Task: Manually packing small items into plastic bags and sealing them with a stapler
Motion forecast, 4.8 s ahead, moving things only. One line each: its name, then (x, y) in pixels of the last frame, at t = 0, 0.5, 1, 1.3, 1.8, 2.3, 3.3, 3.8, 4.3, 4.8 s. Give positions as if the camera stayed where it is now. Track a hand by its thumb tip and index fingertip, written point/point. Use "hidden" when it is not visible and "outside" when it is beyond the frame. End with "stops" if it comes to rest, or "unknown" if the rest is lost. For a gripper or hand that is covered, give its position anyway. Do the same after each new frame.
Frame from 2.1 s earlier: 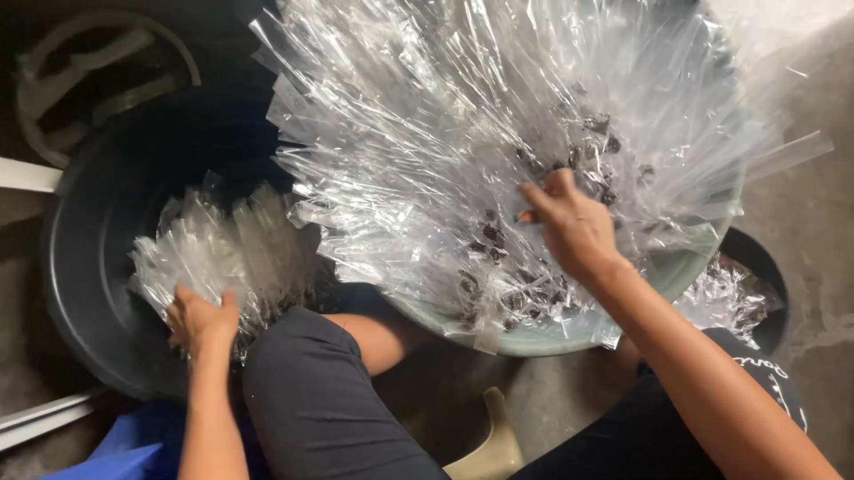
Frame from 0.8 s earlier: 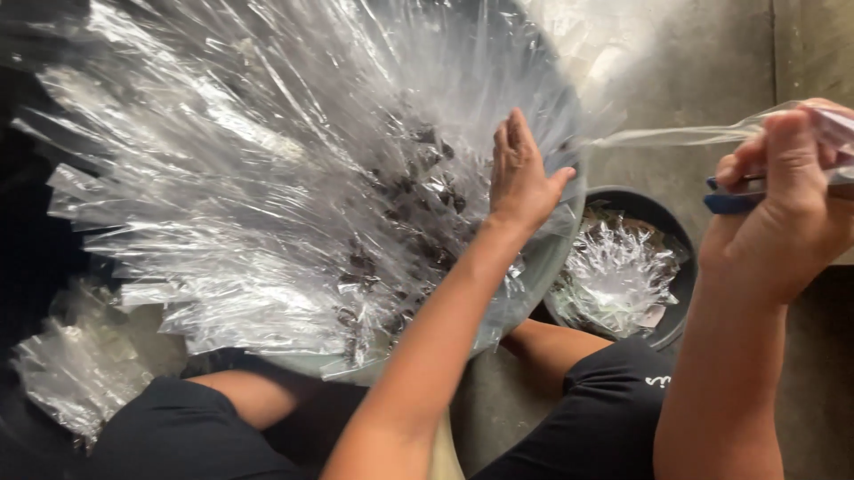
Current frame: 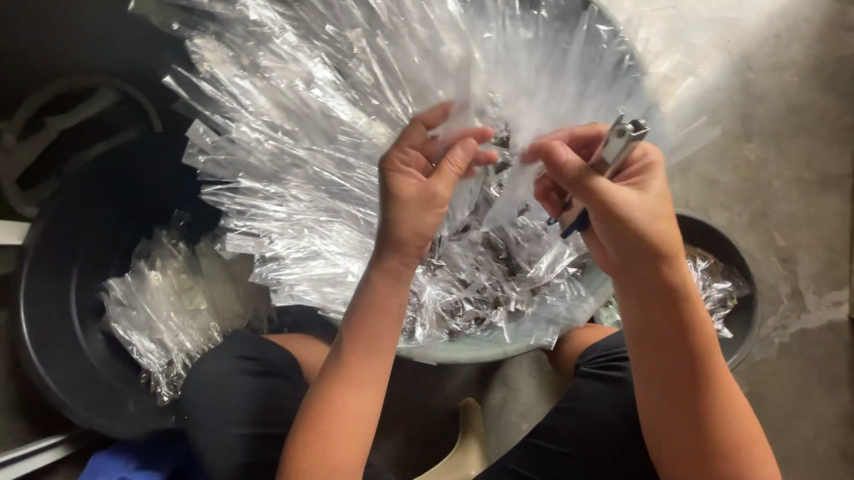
metal stapler with blue tip: (603, 171) (558, 157) (553, 176) (586, 168) (807, 171) (748, 167) (541, 167) (508, 180) (562, 137) (786, 141)
bundle of clear plastic bags: (514, 187) (477, 174) (488, 203) (516, 190) (683, 155) (644, 172) (475, 203) (448, 188) (476, 245) (154, 319)
left hand: (476, 147)/(463, 105) (436, 161)/(448, 147) (480, 210)/(484, 198) (531, 237)/(532, 206) (500, 162)/(480, 144) (493, 158)/(475, 153) (499, 226)/(515, 218) (444, 193)/(459, 225) (454, 303)/(450, 315) (205, 343)/(167, 341)
right hand: (545, 149)/(536, 159) (507, 139)/(515, 137) (496, 182)/(478, 154) (527, 168)/(532, 183) (730, 148)/(754, 142) (676, 150)/(693, 146) (479, 180)/(485, 184) (478, 144)/(459, 139) (548, 80)/(541, 136) (754, 102)/(760, 103)

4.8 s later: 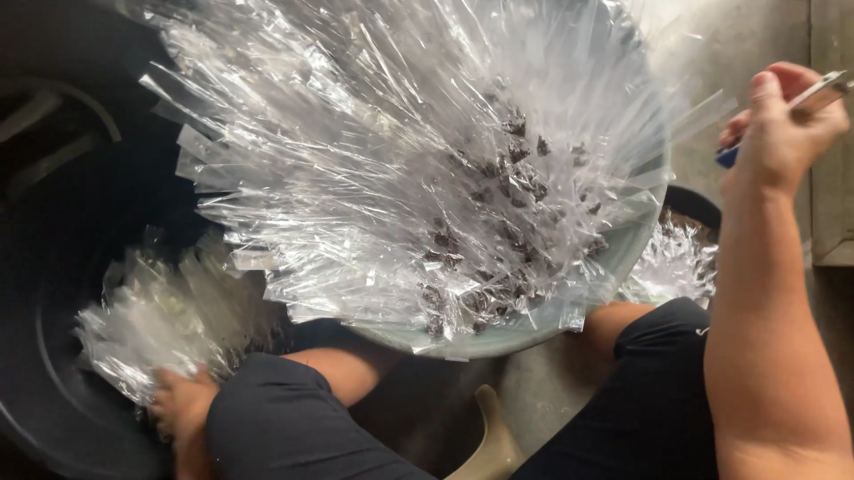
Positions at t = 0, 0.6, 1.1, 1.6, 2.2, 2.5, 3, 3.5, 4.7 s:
metal stapler with blue tip: (798, 109) (805, 124) (827, 108) (629, 131) (665, 136) (780, 110) (658, 130) (784, 138) (611, 146)
bundle of clear plastic bags: hidden (714, 130) (708, 116) (544, 161) (568, 189) (626, 134) (552, 169) (670, 126) (529, 178)
left hand: (202, 367)/(158, 371) (442, 108)/(446, 85) (533, 71)/(544, 54) (536, 153)/(540, 147) (542, 211)/(550, 225) (442, 133)/(447, 126) (565, 198)/(566, 151) (490, 223)/(473, 175) (543, 212)/(547, 216)
right hand: (765, 72)/(771, 73) (757, 96)/(768, 96) (766, 77)/(751, 85) (563, 133)/(543, 103) (599, 161)/(577, 133) (713, 92)/(730, 91) (578, 145)/(587, 134) (769, 90)/(760, 100) (538, 152)/(552, 151)

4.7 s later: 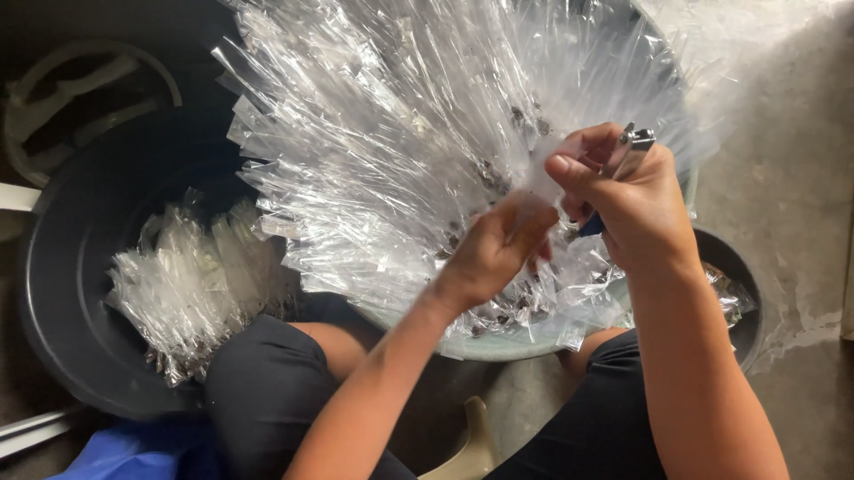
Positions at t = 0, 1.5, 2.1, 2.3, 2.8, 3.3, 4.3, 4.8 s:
metal stapler with blue tip: (622, 167) (552, 253) (699, 188) (731, 177) (621, 170) (634, 158) (596, 184) (788, 198)
bundle of clear plastic bags: (540, 187) (176, 299) hidden hidden hidden hidden hidden hidden
bundle of clear plastic bags: hidden hidden (608, 198) (622, 187) (528, 194) (545, 192) (541, 224) (659, 200)
left hand: (547, 219)/(553, 226) (227, 329)/(192, 326) (534, 122)/(477, 129) (500, 125)/(499, 139) (509, 132)/(503, 106) (519, 187)/(538, 160) (479, 181)/(495, 138) (520, 266)/(515, 261)
right hand: (552, 164)/(566, 165) (528, 276)/(563, 271) (638, 174)/(644, 177) (660, 163)/(669, 162) (561, 171)/(551, 125) (580, 149)/(586, 149) (541, 214)/(515, 160) (749, 141)/(772, 148)

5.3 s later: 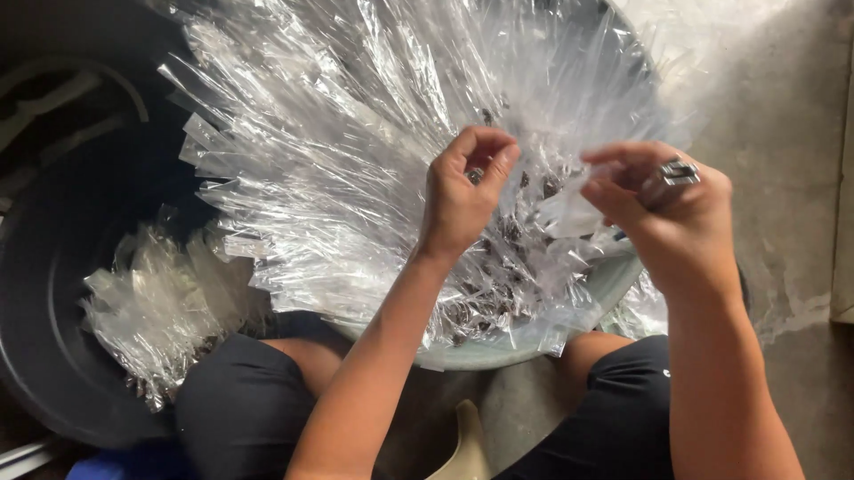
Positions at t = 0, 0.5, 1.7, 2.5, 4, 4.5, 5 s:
metal stapler with blue tip: (664, 184) (602, 175) (573, 178) (506, 198) (570, 164) (588, 160) (581, 160)
bundle of clear plastic bags: (574, 207) (519, 201) (25, 262) hidden hidden hidden hidden
bundle of clear plastic bags: hidden hidden hidden hidden (481, 186) (500, 196) (482, 201)
left hand: (514, 152)/(513, 148) (514, 233)/(534, 230) (102, 309)/(107, 314) (361, 237)/(313, 217) (445, 181)/(446, 142) (433, 204)/(439, 173) (429, 211)/(437, 202)
right hand: (581, 186)/(588, 162) (527, 186)/(546, 193) (523, 177)/(533, 177) (475, 204)/(470, 200) (501, 168)/(500, 138) (527, 167)/(539, 164) (521, 166)/(531, 172)

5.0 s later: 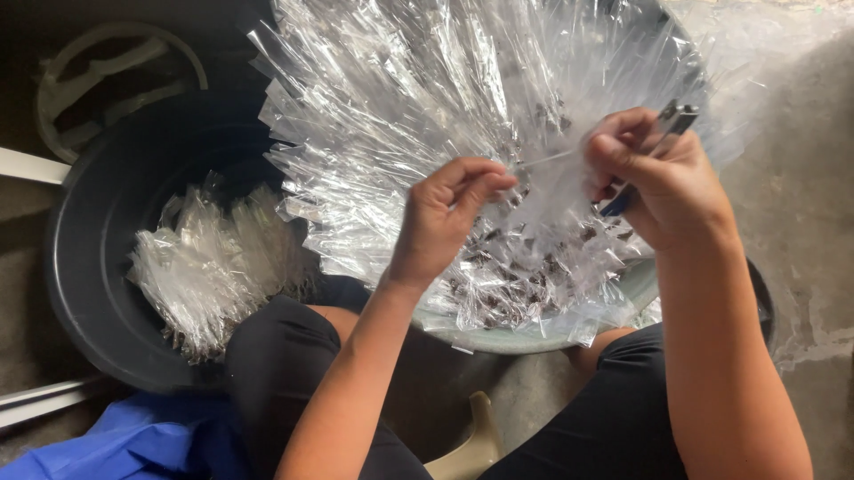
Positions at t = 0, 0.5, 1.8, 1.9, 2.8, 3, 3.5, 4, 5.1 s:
metal stapler with blue tip: (657, 147) (664, 149) (553, 170) (557, 160) (466, 137) (487, 113) (643, 129) (644, 136) (643, 138)
bundle of clear plastic bags: (554, 180) (557, 165) (515, 205) (516, 214) (182, 284) hidden hidden hidden hidden
bundle of clear plastic bags: hidden hidden hidden hidden hidden hidden (575, 154) (557, 157) (549, 156)
left hand: (501, 186)/(509, 178) (462, 155)/(460, 152) (522, 228)/(526, 254) (521, 241)/(527, 268) (227, 310)/(181, 307) (303, 304)/(305, 270) (445, 192)/(444, 200) (479, 79)/(419, 52) (519, 139)/(514, 107)
right hand: (596, 150)/(604, 157) (594, 166)/(602, 165) (557, 120)/(524, 165) (543, 116)/(533, 171) (454, 152)/(473, 118) (488, 118)/(479, 115) (593, 113)/(592, 123) (590, 117)/(592, 129) (591, 121)/(571, 90)

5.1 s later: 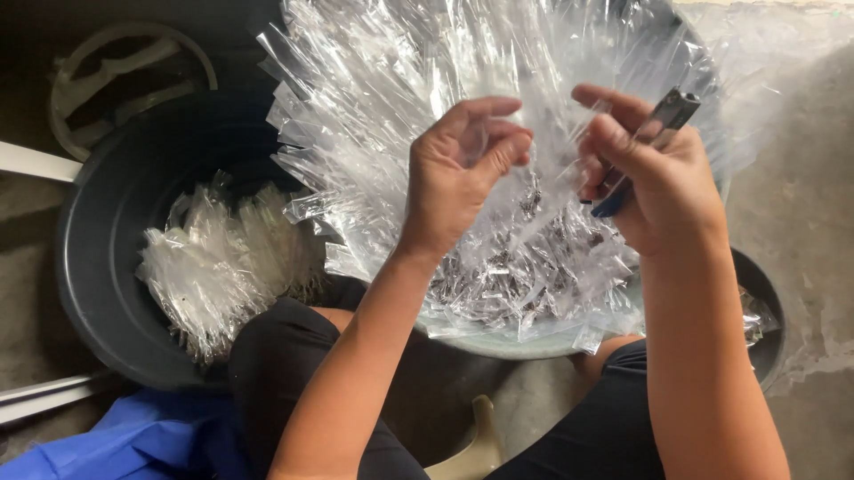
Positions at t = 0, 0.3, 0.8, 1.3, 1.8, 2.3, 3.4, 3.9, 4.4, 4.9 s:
metal stapler with blue tip: (650, 144) (651, 149) (626, 153) (598, 172) (597, 168) (569, 175) (553, 145) (563, 138) (644, 161) (667, 143)
bundle of clear plastic bags: (554, 160) (555, 175) (543, 189) (522, 200) (519, 194) (515, 176) (182, 268) hidden hidden hidden
bundle of clear plastic bags: hidden hidden hidden hidden hidden hidden hidden (507, 152) (540, 180) (557, 172)
left hand: (524, 143)/(519, 111) (524, 152)/(524, 128) (537, 188)/(546, 187) (451, 140)/(504, 92) (545, 227)/(529, 132) (516, 181)/(540, 221) (218, 292)/(186, 286) (342, 212)/(334, 191) (424, 105)/(438, 74) (498, 192)/(501, 184)
right hand: (597, 126)/(578, 94) (586, 144)/(593, 139) (560, 163)/(545, 117) (533, 199)/(517, 133) (531, 189)/(531, 177) (527, 150)/(521, 130) (516, 137)/(515, 153) (515, 125)/(524, 126) (570, 161)/(574, 155) (624, 112)/(626, 120)

